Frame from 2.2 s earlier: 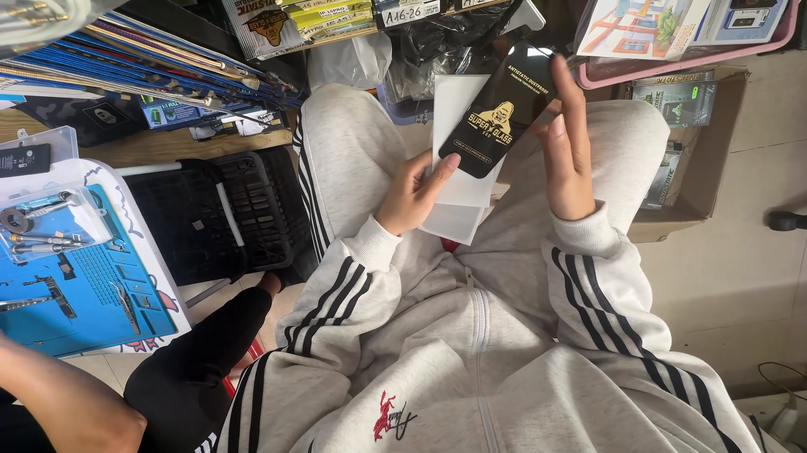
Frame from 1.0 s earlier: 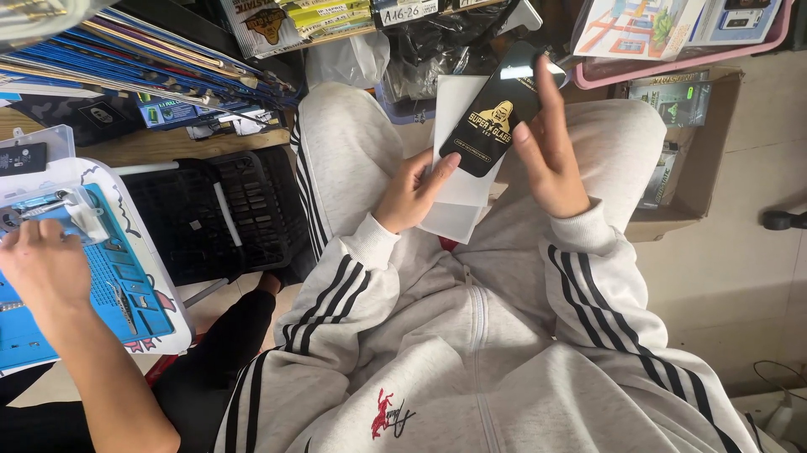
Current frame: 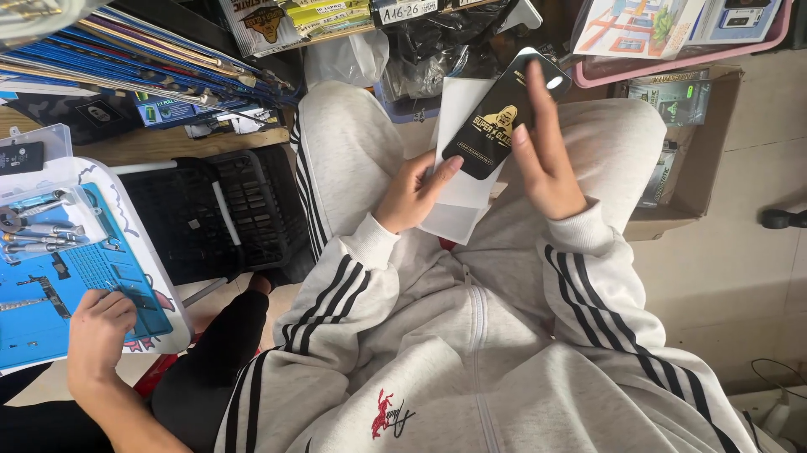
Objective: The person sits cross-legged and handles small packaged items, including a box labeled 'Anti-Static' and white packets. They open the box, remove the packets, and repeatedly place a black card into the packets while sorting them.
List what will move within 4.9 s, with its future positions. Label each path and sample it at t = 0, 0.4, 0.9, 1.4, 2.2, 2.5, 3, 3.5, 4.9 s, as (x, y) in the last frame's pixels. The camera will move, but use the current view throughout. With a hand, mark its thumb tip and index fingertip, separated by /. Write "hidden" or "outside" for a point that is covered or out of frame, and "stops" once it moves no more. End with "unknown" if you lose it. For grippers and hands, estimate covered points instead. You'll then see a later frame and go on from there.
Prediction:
black screen protector with gold print: (504, 115) (491, 103) (504, 118) (510, 125) (502, 134) (494, 142) (498, 131) (502, 136) (492, 128)
white paper sleeve: (462, 179) (450, 168) (463, 182) (472, 183) (461, 191) stops
left hand: (453, 168)/(461, 175) (443, 158)/(454, 164) (459, 166)/(443, 188) (470, 179)/(462, 190) (470, 176)/(470, 172) (455, 160)/(445, 185) (445, 162)/(454, 179) (448, 165)/(461, 178) (448, 158)/(426, 184)
right hand: (518, 127)/(530, 68) (474, 173)/(445, 145) (537, 119)/(530, 75) (516, 123)/(544, 71) (504, 130)/(573, 56) (491, 140)/(553, 62) (496, 145)/(487, 105) (523, 131)/(507, 92) (528, 122)/(542, 64)

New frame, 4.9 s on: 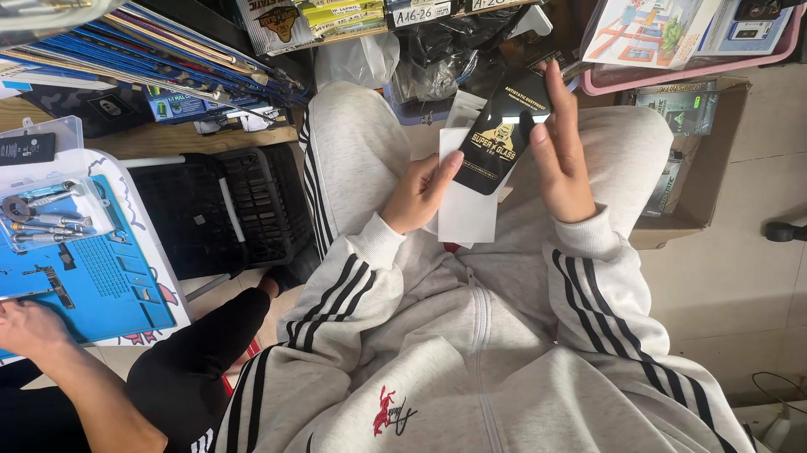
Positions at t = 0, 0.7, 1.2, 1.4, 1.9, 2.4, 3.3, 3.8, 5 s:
black screen protector with gold print: (502, 132) (498, 130) (499, 129) (495, 120) (494, 128) (494, 119) (503, 124) (575, 91) (553, 92)
stack of white packets: (463, 166) (462, 163) (462, 165) (457, 162) (460, 163) (457, 161) (461, 162) (467, 149) (468, 152)
left hand: (457, 160)/(434, 185) (452, 158)/(458, 180) (457, 158)/(435, 184) (446, 155)/(459, 168) (450, 160)/(461, 174) (446, 157)/(459, 170) (454, 160)/(461, 176) (463, 162)/(465, 176) (474, 172)/(467, 186)
right hand: (538, 127)/(553, 70) (526, 133)/(530, 78) (534, 130)/(540, 78) (500, 156)/(478, 125) (525, 132)/(529, 75) (524, 133)/(509, 93) (531, 119)/(559, 78) (604, 103)/(601, 101) (580, 112)/(574, 104)

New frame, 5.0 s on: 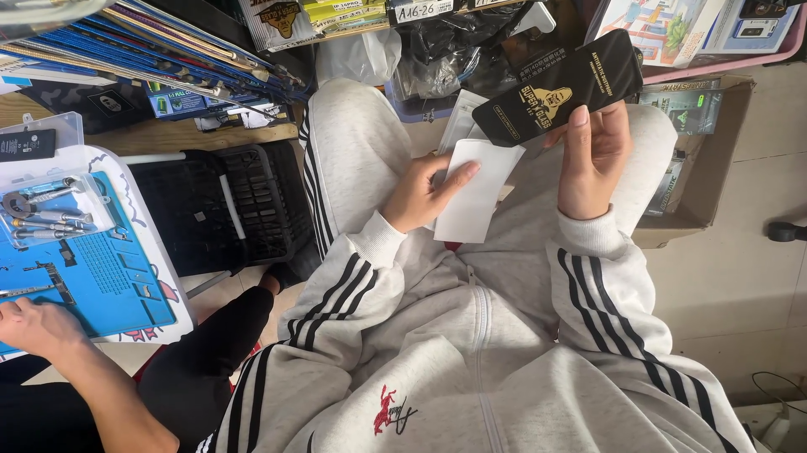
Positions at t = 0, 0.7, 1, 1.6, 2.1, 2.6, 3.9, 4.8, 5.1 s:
black screen protector with gold print: (556, 91) (513, 123) (513, 137) (484, 144) hidden hidden hidden hidden hidden
white paper sleeve: (477, 190) (472, 195) (472, 197) (468, 189) (467, 188) (485, 168) (538, 119) (681, 199) (652, 206)
white paper sleeve: hidden hidden hidden hidden hidden hidden (462, 197) (480, 173) (480, 174)
left hand: (476, 171)/(469, 185) (485, 169)/(487, 175) (478, 174)/(485, 178) (473, 166)/(484, 156) (471, 162)/(479, 155) (476, 170)/(479, 166) (462, 159)/(465, 163) (475, 154)/(483, 158) (475, 154)/(483, 159)
right hand: (583, 111)/(578, 102) (537, 120)/(544, 98) (553, 117)/(564, 84) (510, 141)/(509, 115) (488, 164)/(488, 143) (508, 140)/(510, 116) (519, 135)/(519, 133) (681, 197)/(681, 197) (657, 210)/(648, 212)

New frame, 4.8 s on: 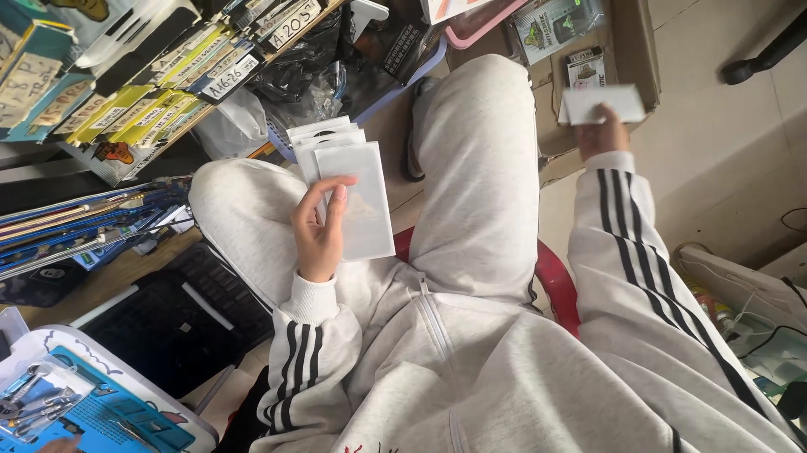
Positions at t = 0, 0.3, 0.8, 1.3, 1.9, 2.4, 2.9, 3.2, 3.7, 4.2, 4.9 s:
white paper sleeve: (601, 104) (586, 118) hidden hidden hidden hidden hidden hidden hidden hidden hidden
black screen protector with gold print: hidden hidden hidden hidden hidden hidden (370, 136) (407, 102) (383, 134) (344, 141) (347, 131)
stack of white packets: (343, 186) (345, 188) (330, 190) (294, 189) (315, 190) (315, 190) (324, 188) (337, 183) (357, 190) (333, 197) (342, 187)
left hand: (339, 187)/(353, 185) (340, 188)/(354, 185) (329, 192)/(335, 175) (324, 198)/(304, 171) (348, 213)/(341, 196) (347, 212)/(341, 200) (351, 209)/(346, 195) (354, 199)/(351, 187) (346, 195)/(368, 191) (333, 198)/(345, 214) (337, 192)/(351, 180)
right hand: (600, 103)/(601, 102) (591, 121)/(586, 125) outside (353, 158)/(354, 145) (359, 147)/(376, 154) (360, 157)/(367, 153) (377, 123)/(381, 132) (464, 69)/(453, 71) (408, 90)/(402, 92) (358, 152)/(330, 110) (387, 131)/(341, 105)

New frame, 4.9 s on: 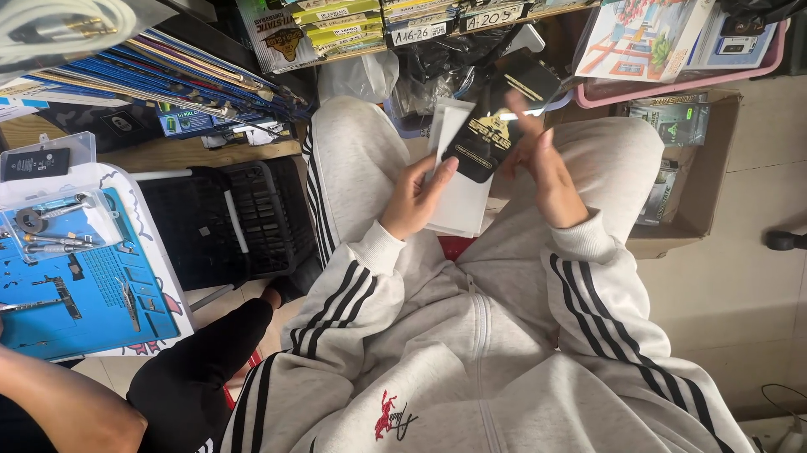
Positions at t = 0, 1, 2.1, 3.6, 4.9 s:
black screen protector with gold print: (499, 121) (494, 115) (498, 118) (480, 104) (514, 134)
left hand: (451, 169)/(465, 165) (452, 162)/(465, 162) (453, 166)/(465, 169) (441, 155)/(451, 171) (463, 180)/(473, 182)
right hand: (556, 133)/(511, 97) (524, 142)/(489, 123) (492, 164)/(473, 130) (498, 161)/(470, 174) (518, 128)/(515, 127)

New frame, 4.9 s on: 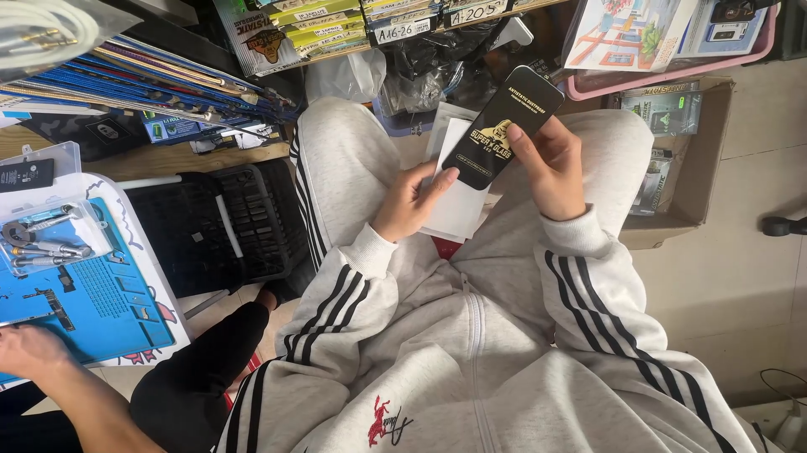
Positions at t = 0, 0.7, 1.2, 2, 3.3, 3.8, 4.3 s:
black screen protector with gold print: (502, 128) (542, 102) (549, 104) (493, 136) hidden hidden hidden
white paper sleeve: (456, 189) (451, 200) (454, 203) (449, 205) (548, 131) (655, 203) (660, 189)
stack of white packets: (453, 171) (444, 148) (447, 150) (444, 150) (443, 165) (450, 164) (457, 171)
left hand: (453, 177)/(463, 179) (447, 171)/(451, 163) (447, 173)/(454, 169) (453, 169)/(424, 190) (429, 164)/(449, 172) (438, 158)/(455, 175) (442, 165)/(464, 177)
right hand: (506, 123)/(503, 122) (554, 104)/(551, 107) (560, 103)/(556, 104) (500, 137)/(534, 89) (572, 123)/(589, 106) (674, 210)/(676, 215) (663, 201)/(664, 207)

